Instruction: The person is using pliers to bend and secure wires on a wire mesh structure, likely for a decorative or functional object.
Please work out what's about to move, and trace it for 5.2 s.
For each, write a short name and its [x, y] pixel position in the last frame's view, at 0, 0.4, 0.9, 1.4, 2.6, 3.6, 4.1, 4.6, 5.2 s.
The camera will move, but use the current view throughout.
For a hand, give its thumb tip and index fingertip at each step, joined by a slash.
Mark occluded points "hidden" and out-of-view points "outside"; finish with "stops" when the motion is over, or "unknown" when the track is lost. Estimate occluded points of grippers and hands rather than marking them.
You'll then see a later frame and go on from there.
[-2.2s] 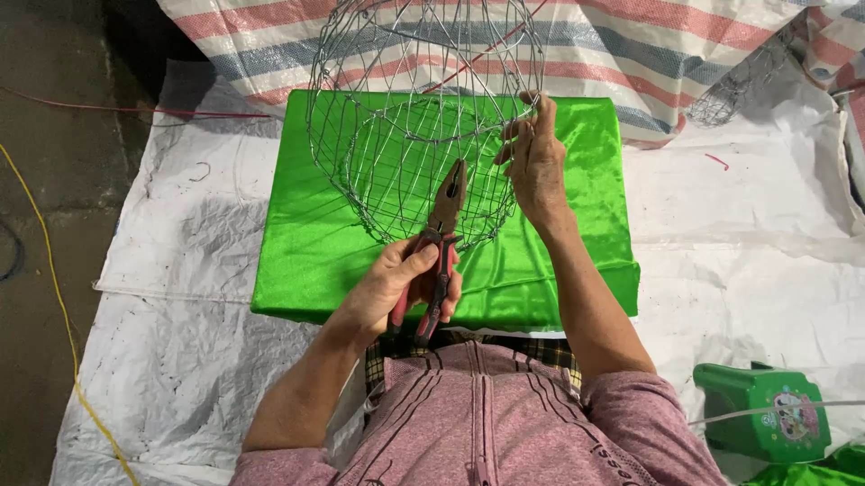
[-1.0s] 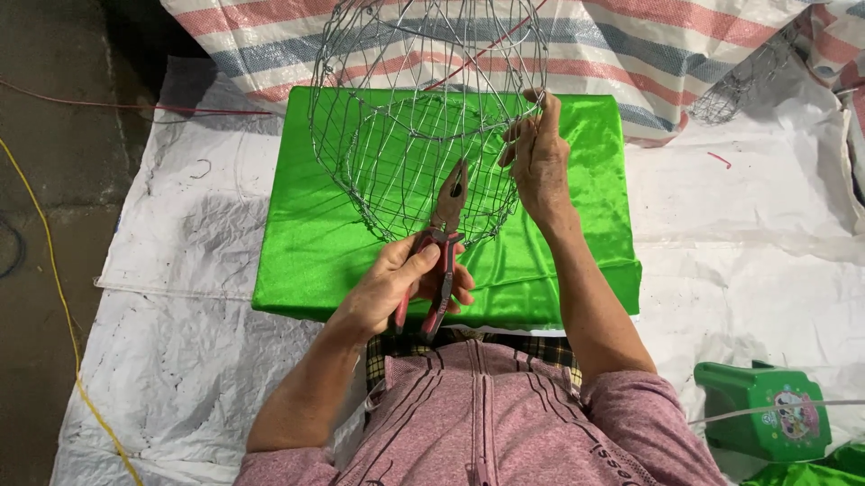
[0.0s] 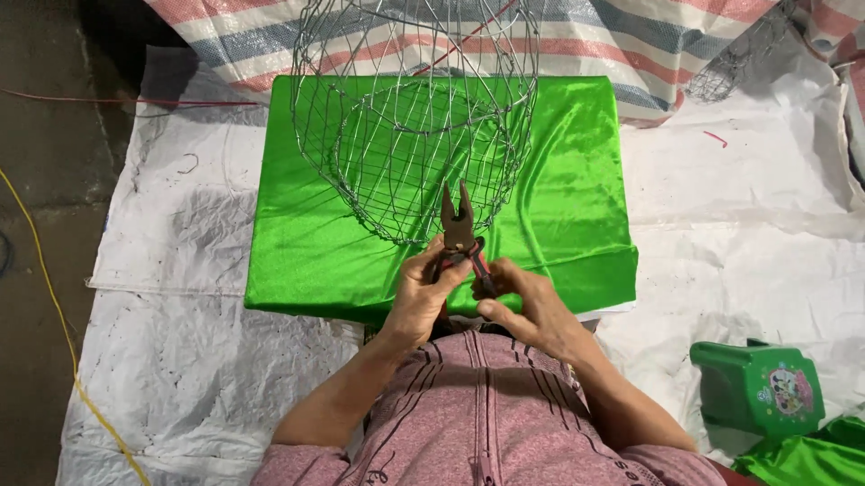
red and black handled pliers: [459, 246] [474, 259] [483, 252] [489, 229] [475, 226] [472, 249] [468, 247] [471, 256] [467, 259]
left hand: [474, 264]/[473, 261] [480, 275]/[469, 248] [450, 119]/[424, 71] [474, 112]/[430, 117] [477, 113]/[433, 122] stops
right hand: [479, 311]/[479, 280] [494, 311]/[481, 308] [514, 303]/[492, 293] [520, 285]/[508, 291] [484, 274]/[479, 290] [493, 296]/[480, 302] [490, 289]/[482, 297] [495, 299]/[486, 312] [484, 299]/[473, 304]

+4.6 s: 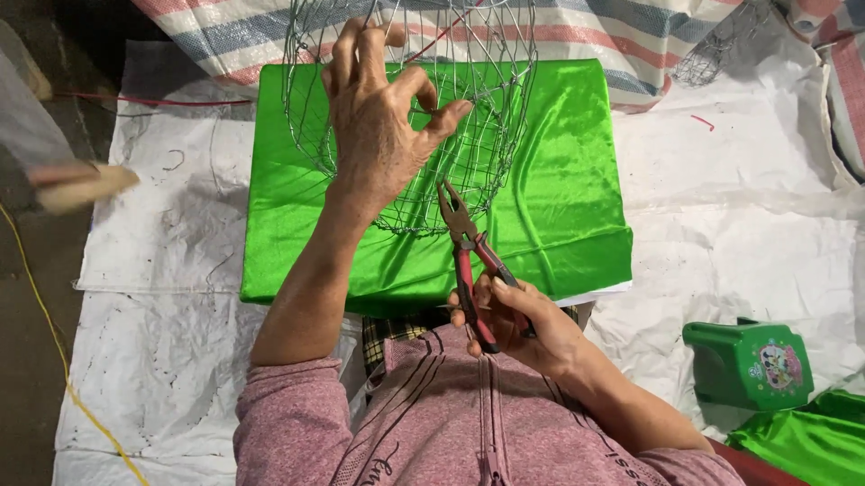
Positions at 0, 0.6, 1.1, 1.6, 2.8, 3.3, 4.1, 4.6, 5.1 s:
red and black handled pliers: [468, 243] [463, 246] [489, 255] [495, 246] [474, 250] [466, 248] [469, 246] [469, 243] [475, 246]
left hand: [473, 98]/[423, 107] [474, 98]/[424, 109] [402, 209]/[402, 206] [423, 230]/[414, 212] [444, 198]/[427, 201] [442, 197]/[429, 203] [441, 198]/[430, 202] [446, 202]/[432, 201] [445, 193]/[426, 198]
right hand: [493, 285]/[484, 298] [482, 286]/[470, 292] [494, 293]/[489, 309] [503, 282]/[505, 268] [503, 288]/[491, 306] [498, 283]/[484, 304] stops

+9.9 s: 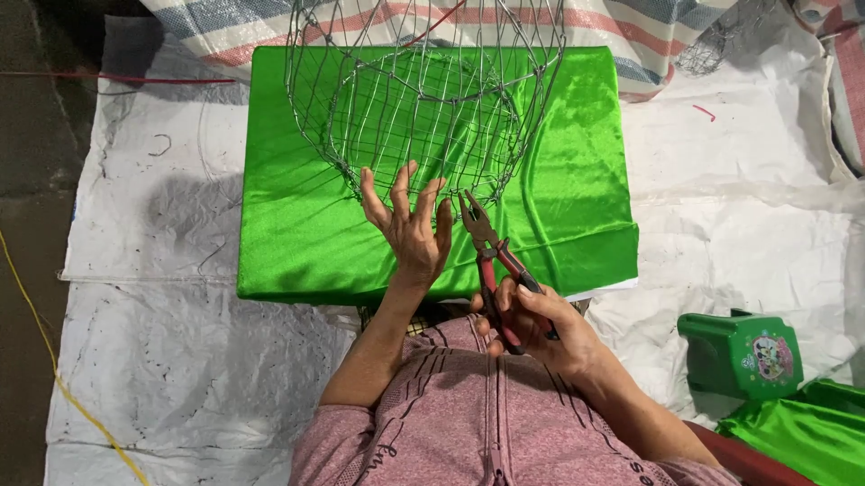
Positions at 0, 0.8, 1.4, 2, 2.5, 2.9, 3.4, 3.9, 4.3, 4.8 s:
red and black handled pliers: [489, 250] [489, 249] [483, 247] [478, 245] [476, 242] [474, 243] [471, 252] [475, 249] stops
left hand: [446, 198]/[443, 180] [446, 197]/[444, 180] [447, 199]/[445, 184] [446, 198]/[443, 183] [432, 209]/[431, 195] [462, 257]/[472, 268] [465, 266]/[469, 257] [477, 263]/[477, 256] [462, 213]/[518, 243] [462, 232]/[514, 257]
right hand: [524, 286]/[507, 305] [527, 286]/[509, 301] [509, 285]/[499, 298] [507, 281]/[490, 299] [503, 277]/[494, 295] [508, 284]/[500, 288] [511, 284]/[503, 298] [506, 278]/[476, 273] [498, 278]/[482, 279] [480, 274]/[480, 284]

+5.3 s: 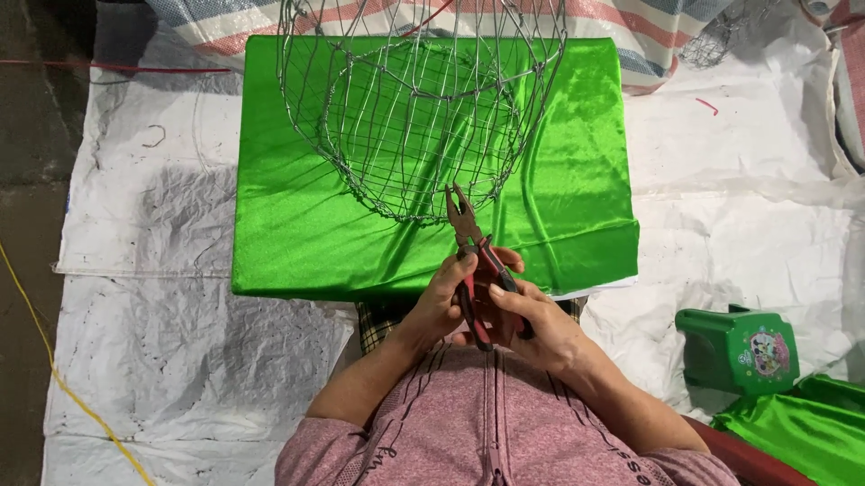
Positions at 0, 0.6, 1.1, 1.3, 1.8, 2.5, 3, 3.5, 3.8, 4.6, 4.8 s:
red and black handled pliers: [473, 246] [470, 247] [476, 243] [474, 244] [470, 240] [499, 232] [496, 218] [468, 224] [468, 218] stops
wire mesh basket frame: [422, 77] [422, 77] [422, 77] [422, 77] [422, 77] [422, 77] [422, 77] [422, 77] [422, 77] [423, 50] [419, 48]
left hand: [473, 247]/[510, 246] [462, 254]/[511, 247] [462, 217]/[482, 280] [457, 245]/[512, 263] [455, 239]/[507, 245] [364, 159]/[353, 130] [446, 224]/[450, 233] [410, 210]/[424, 216] [394, 196]/[401, 192] [394, 141]/[373, 107] [393, 131]/[372, 110]
right hand: [479, 274]/[482, 287] [496, 275]/[459, 274] [480, 271]/[483, 264] [490, 282]/[473, 253] [492, 275]/[471, 277] [519, 276]/[497, 259] [502, 262]/[492, 243] [497, 272]/[474, 259] [500, 259]/[476, 252] [493, 259]/[475, 251] [492, 256]/[476, 249]

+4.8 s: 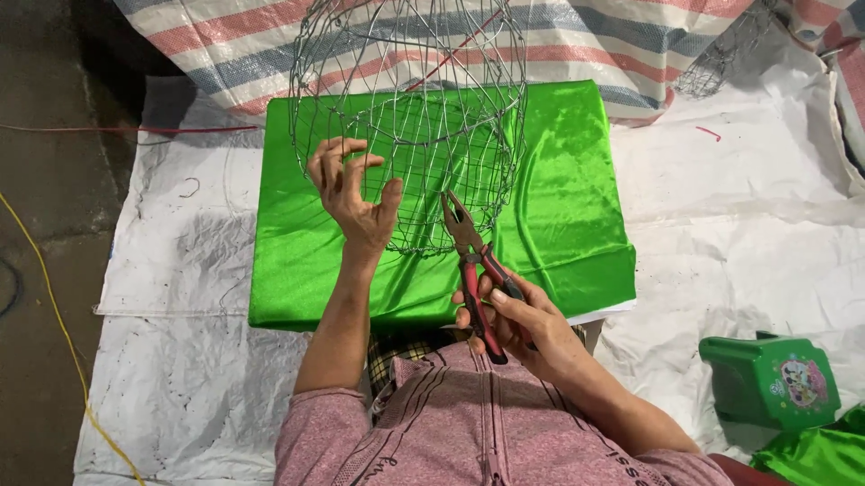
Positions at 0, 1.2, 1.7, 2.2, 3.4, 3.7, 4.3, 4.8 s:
red and black handled pliers: [473, 255] [509, 248] [518, 209] [529, 206] [487, 207] [503, 198] [618, 177] [560, 115]
wire mesh basket frame: [408, 116] [400, 128] [407, 136] [404, 136] stops
left hand: [398, 179]/[381, 162] [393, 177]/[356, 145] [413, 134]/[394, 101] [390, 135]/[367, 101] [453, 174]/[395, 114] [455, 175]/[394, 121] [438, 178]/[375, 114] [282, 86]/[298, 81]
right hand: [492, 290]/[478, 284] [520, 291]/[502, 266] [531, 261]/[520, 217] [533, 259]/[526, 228] [495, 254]/[488, 231] [513, 244]/[501, 221] [587, 226]/[599, 205] [543, 158]/[548, 133]

